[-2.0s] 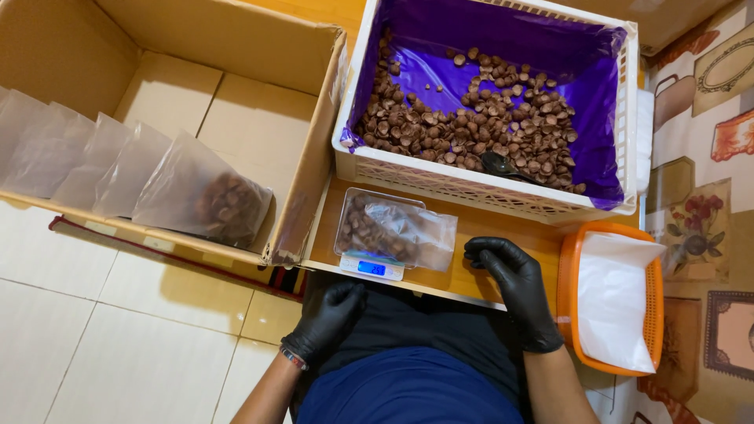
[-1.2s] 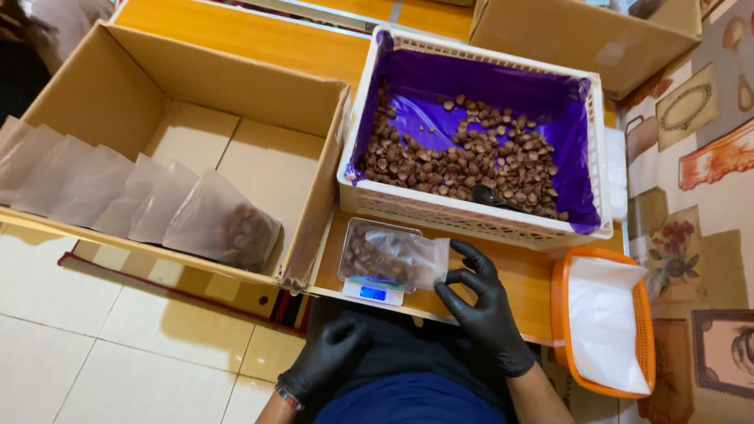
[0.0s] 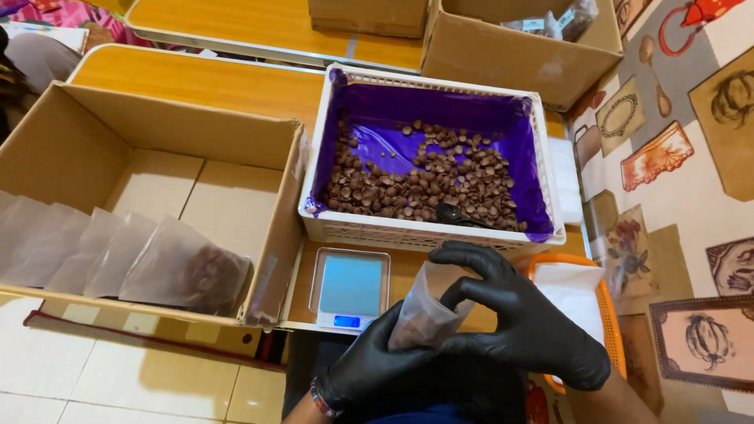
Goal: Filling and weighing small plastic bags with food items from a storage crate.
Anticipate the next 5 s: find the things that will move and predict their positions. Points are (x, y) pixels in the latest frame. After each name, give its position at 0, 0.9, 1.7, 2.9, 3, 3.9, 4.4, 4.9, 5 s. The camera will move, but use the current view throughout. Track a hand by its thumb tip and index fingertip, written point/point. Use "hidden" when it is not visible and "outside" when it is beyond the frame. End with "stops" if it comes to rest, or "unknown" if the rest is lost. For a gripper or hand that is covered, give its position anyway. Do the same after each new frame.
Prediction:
translucent plastic bag of chocolate cereal: (428, 311) (425, 364) (410, 359) (399, 339) (398, 342) (404, 344) (404, 347) (406, 350) (404, 343)
left hand: (435, 345)/(434, 295) (403, 395)/(422, 362) (389, 396)/(413, 352) (391, 373)/(401, 334) (387, 373)/(399, 342) (383, 382)/(382, 325) (382, 391)/(394, 345) (375, 376)/(388, 329) (370, 368)/(387, 325)
right hand: (440, 347)/(450, 316) (421, 331)/(405, 332) (438, 318)/(402, 295) (427, 345)/(433, 316) (434, 328)/(434, 317) (443, 313)/(450, 318) (426, 316)/(410, 285) (430, 297)/(421, 285) (436, 273)/(426, 265)

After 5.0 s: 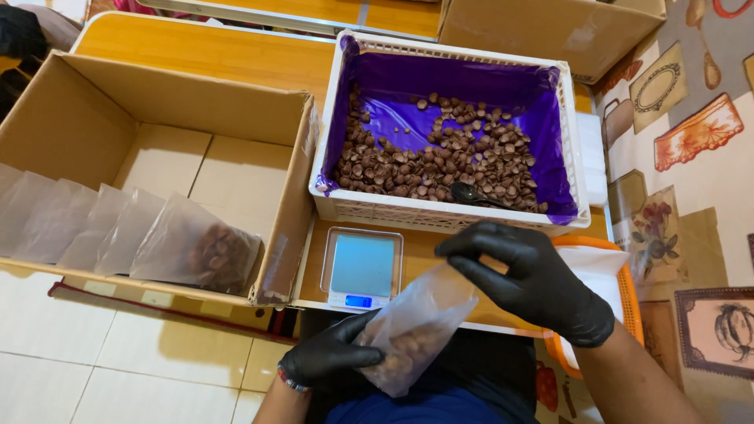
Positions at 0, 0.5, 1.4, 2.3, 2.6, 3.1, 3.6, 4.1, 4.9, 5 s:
translucent plastic bag of chocolate cereal: (416, 329) (405, 310) (414, 339) (408, 343) (407, 342) (412, 331) (412, 341) (400, 343) (417, 333) (418, 333)
left hand: (381, 353)/(398, 310) (389, 360)/(395, 295) (382, 385)/(402, 339) (372, 370)/(400, 338) (373, 374)/(400, 343) (387, 367)/(404, 324) (379, 374)/(396, 339) (364, 378)/(393, 344) (389, 367)/(392, 318) (390, 369)/(396, 321)
right hand: (452, 261)/(441, 252) (449, 326)/(444, 310) (430, 282)/(420, 252) (471, 323)/(455, 320) (471, 311)/(452, 319) (464, 332)/(449, 330) (491, 365)/(449, 325) (484, 306)/(447, 318) (450, 297)/(455, 293) (454, 291)/(459, 290)

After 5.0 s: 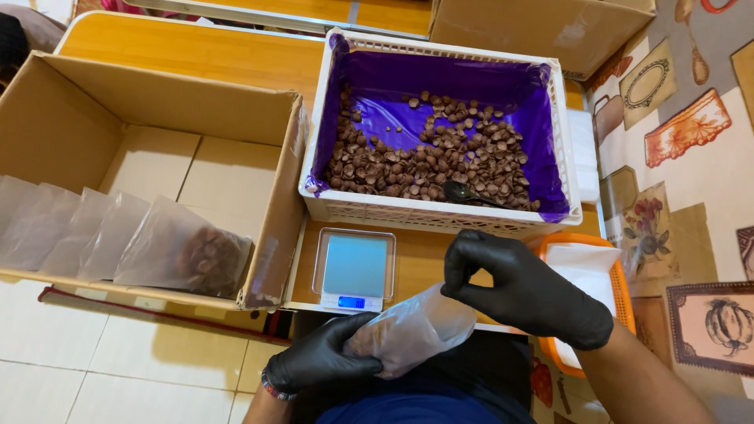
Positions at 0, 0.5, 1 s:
translucent plastic bag of chocolate cereal: (411, 331) (395, 329) (405, 339)
left hand: (383, 367)/(390, 318) (370, 364)/(378, 319) (360, 378)/(390, 342)
right hand: (447, 288)/(451, 287) (466, 306)/(434, 301) (467, 320)/(463, 316)

